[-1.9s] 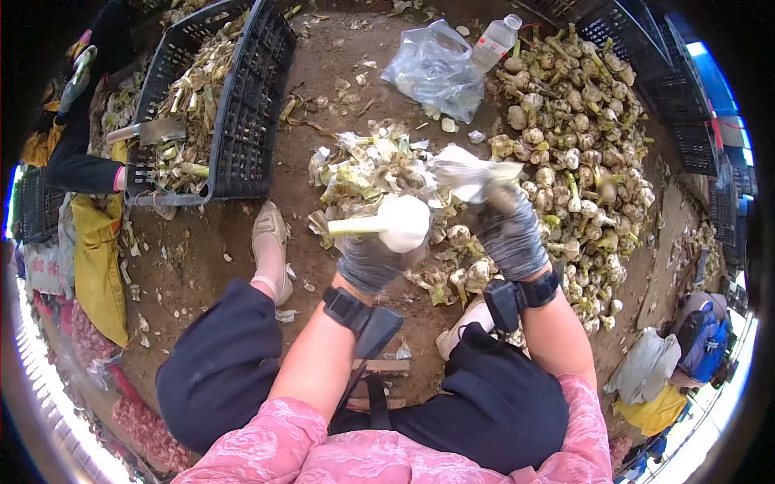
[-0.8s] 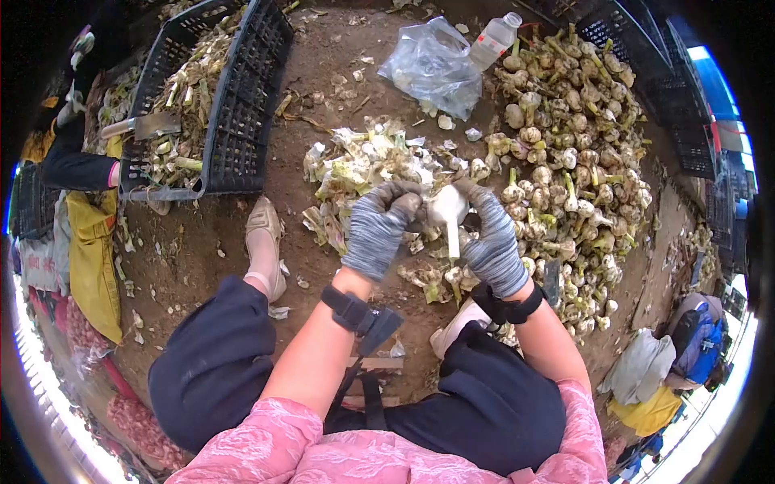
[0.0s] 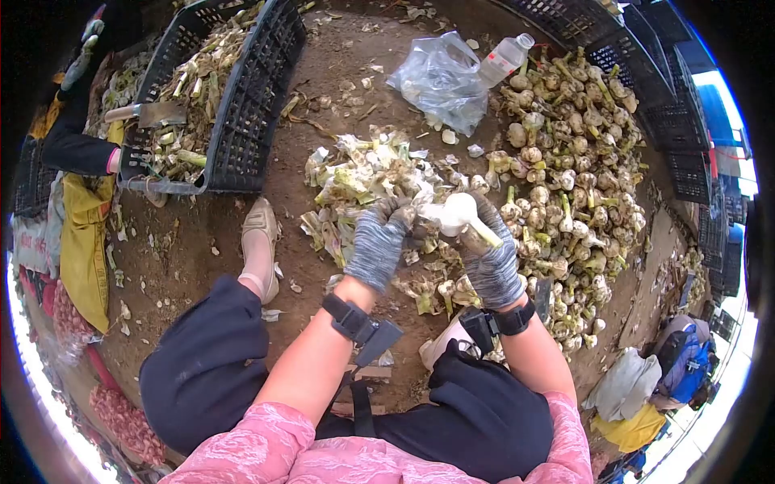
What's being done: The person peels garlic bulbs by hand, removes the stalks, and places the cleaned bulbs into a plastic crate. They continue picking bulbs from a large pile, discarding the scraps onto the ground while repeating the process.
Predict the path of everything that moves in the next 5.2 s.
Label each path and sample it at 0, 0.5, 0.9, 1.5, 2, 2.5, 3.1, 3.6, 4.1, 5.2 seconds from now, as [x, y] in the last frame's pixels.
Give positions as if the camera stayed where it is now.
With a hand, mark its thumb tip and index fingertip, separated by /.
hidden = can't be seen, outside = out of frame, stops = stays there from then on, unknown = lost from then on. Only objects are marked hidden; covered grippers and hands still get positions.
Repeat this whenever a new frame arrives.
garlic bulb with stalk: hidden hidden hidden hidden hidden [516, 137] [436, 192] [415, 218] [409, 215] [397, 210]
left hand: [412, 209]/[415, 205] [412, 199]/[420, 199] [403, 208]/[387, 185] [410, 202]/[406, 194] [418, 205]/[416, 186] [431, 184]/[420, 178] [466, 217]/[434, 164] [430, 238]/[405, 187] [416, 230]/[406, 181] [377, 212]/[404, 192]
right hand: [461, 229]/[469, 193] [473, 223]/[445, 206] [496, 214]/[461, 203] [635, 109]/[630, 112] [525, 127]/[540, 117] [516, 128]/[525, 111] [440, 173]/[431, 168] [418, 201]/[415, 188] [441, 203]/[428, 192] [457, 167]/[439, 161]

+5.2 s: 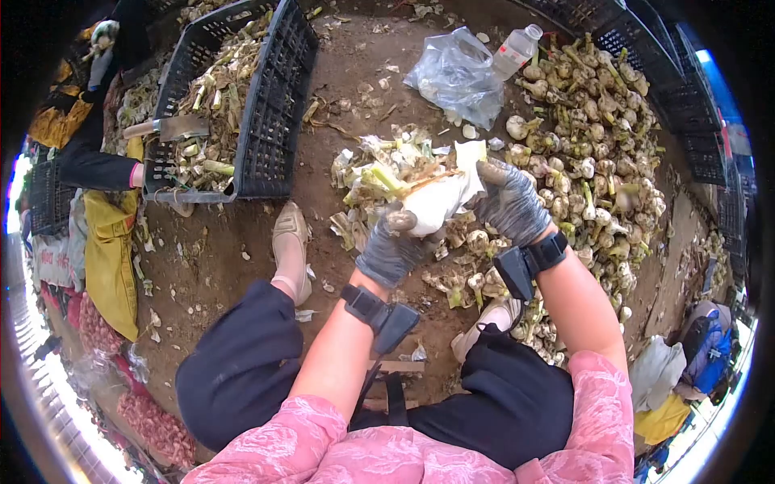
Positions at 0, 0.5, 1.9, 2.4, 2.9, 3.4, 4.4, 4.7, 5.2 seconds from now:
garlic bulb with stalk: [426, 207] [424, 204] [425, 210] [408, 215] [409, 223] [398, 220] [460, 227] [578, 299] outside
left hand: [408, 210]/[431, 189] [424, 213]/[428, 180] [439, 239]/[423, 181] [382, 193]/[408, 190] [410, 204]/[405, 193] [382, 191]/[401, 184] [471, 245]/[474, 192] [489, 249]/[485, 238] [450, 196]/[451, 200]
right hand: [481, 163]/[463, 157] [505, 142]/[494, 145] [453, 200]/[445, 166] [453, 189]/[457, 174] [430, 218]/[430, 212] [442, 200]/[443, 194] [476, 238]/[456, 196] [589, 315]/[578, 282] outside

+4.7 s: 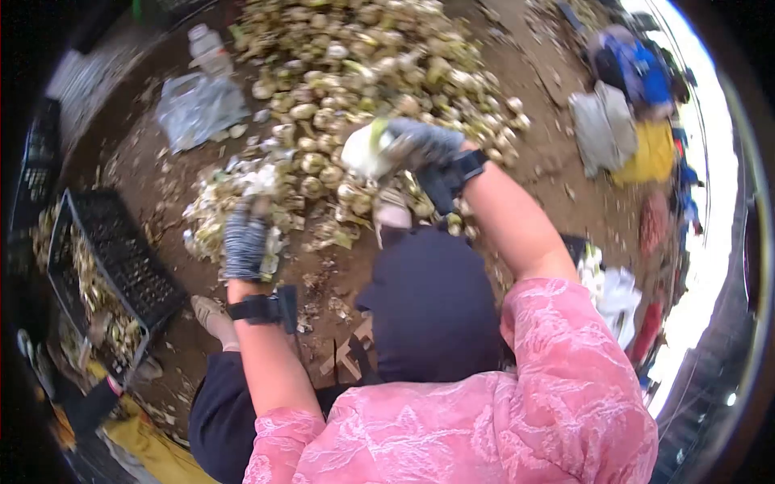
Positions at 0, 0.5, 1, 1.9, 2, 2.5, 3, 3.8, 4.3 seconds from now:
garlic bulb with stalk: [367, 150] [567, 414] hidden hidden hidden hidden hidden hidden hidden
garlic bulb with stalk: hidden hidden hidden hidden hidden [266, 197] [230, 196] [213, 222] [216, 222]
left hand: [266, 201]/[266, 195] [244, 191]/[253, 191] [242, 222]/[241, 217] [269, 231]/[278, 225] [283, 228]/[286, 221] [285, 200]/[258, 178] [254, 189]/[221, 174] [201, 231]/[213, 204] [214, 227]/[207, 210]
right hand: [387, 150]/[358, 139] [570, 410]/[569, 408] [529, 403]/[530, 401] [460, 186]/[450, 168] [380, 170]/[366, 154] [273, 170]/[263, 166] [234, 183]/[232, 174] [233, 188]/[220, 177] [252, 201]/[218, 183]

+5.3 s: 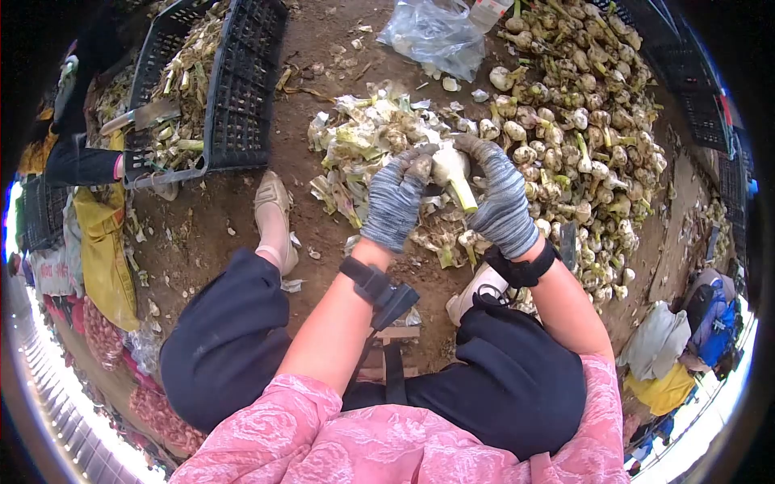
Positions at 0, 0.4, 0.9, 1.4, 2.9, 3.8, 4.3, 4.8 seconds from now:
garlic bulb with stalk: [448, 167] [449, 169] [450, 167] [438, 163] [440, 179] [419, 162] [428, 179] [424, 165]
left hand: [430, 161]/[436, 153] [435, 173]/[432, 157] [433, 166]/[432, 159] [456, 188]/[437, 139] [419, 169]/[450, 167] [429, 176]/[419, 139] [442, 200]/[434, 150] [447, 194]/[428, 142]
right hand: [453, 183]/[464, 143] [449, 192]/[463, 147] [460, 182]/[461, 150] [464, 175]/[463, 151] [472, 161]/[460, 155] [460, 182]/[454, 170] [506, 143]/[487, 140] [457, 182]/[455, 152]

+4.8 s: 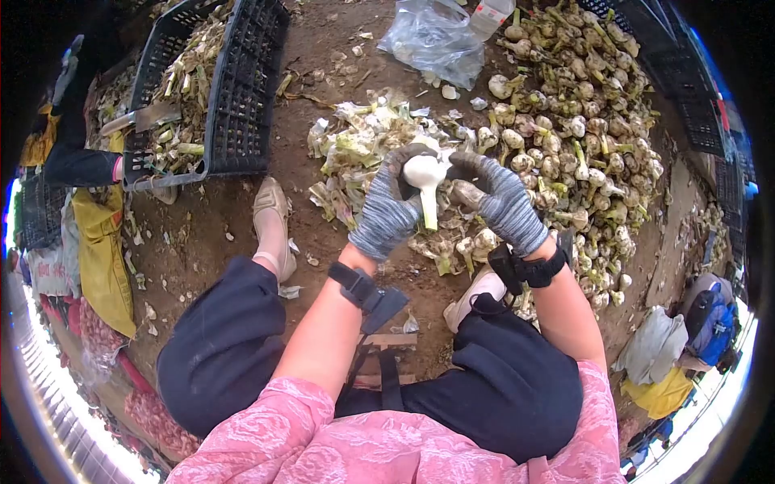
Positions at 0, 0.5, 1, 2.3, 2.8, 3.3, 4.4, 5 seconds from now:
garlic bulb with stalk: [424, 173] [433, 175] [438, 184] [465, 172] hidden hidden hidden hidden
garlic bulb with stalk: hidden hidden hidden hidden hidden [543, 125] [433, 182] [407, 158]
left hand: [447, 202]/[429, 151] [447, 183]/[438, 150] [397, 156]/[420, 165] [447, 149]/[451, 149] [427, 154]/[430, 147] [428, 171]/[427, 152] [439, 188]/[449, 155] [393, 161]/[405, 139]
right hand: [457, 190]/[455, 160] [448, 202]/[450, 188] [451, 202]/[445, 189] [483, 195]/[467, 193] unknown

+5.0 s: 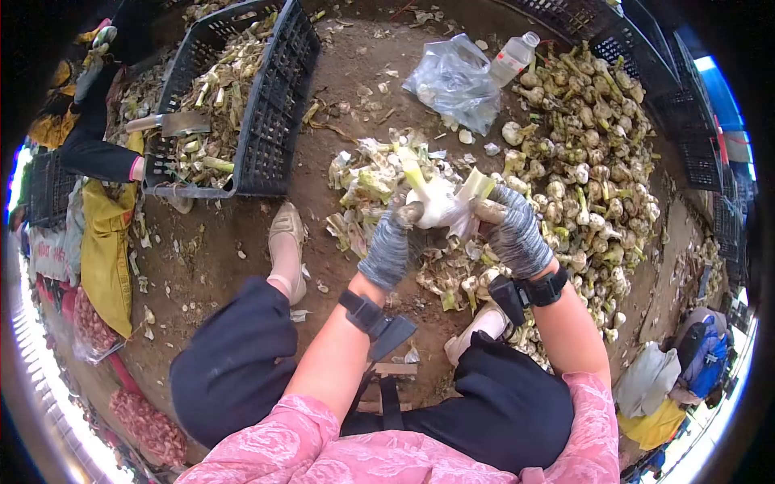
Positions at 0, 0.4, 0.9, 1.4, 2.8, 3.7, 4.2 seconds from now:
garlic bulb with stalk: [432, 203] [419, 212] [438, 198] [439, 208] [444, 206] [447, 209] [440, 220]
left hand: [420, 206]/[430, 185] [435, 231]/[423, 186] [428, 205]/[421, 186] [423, 208]/[420, 200] [406, 197]/[407, 191] [450, 224]/[442, 189] [454, 236]/[436, 190]
right hand: [478, 205]/[462, 193] [487, 182]/[477, 166] [451, 219]/[450, 187] [453, 225]/[451, 196] [465, 223]/[464, 194] [472, 214]/[470, 197] [475, 228]/[463, 216]

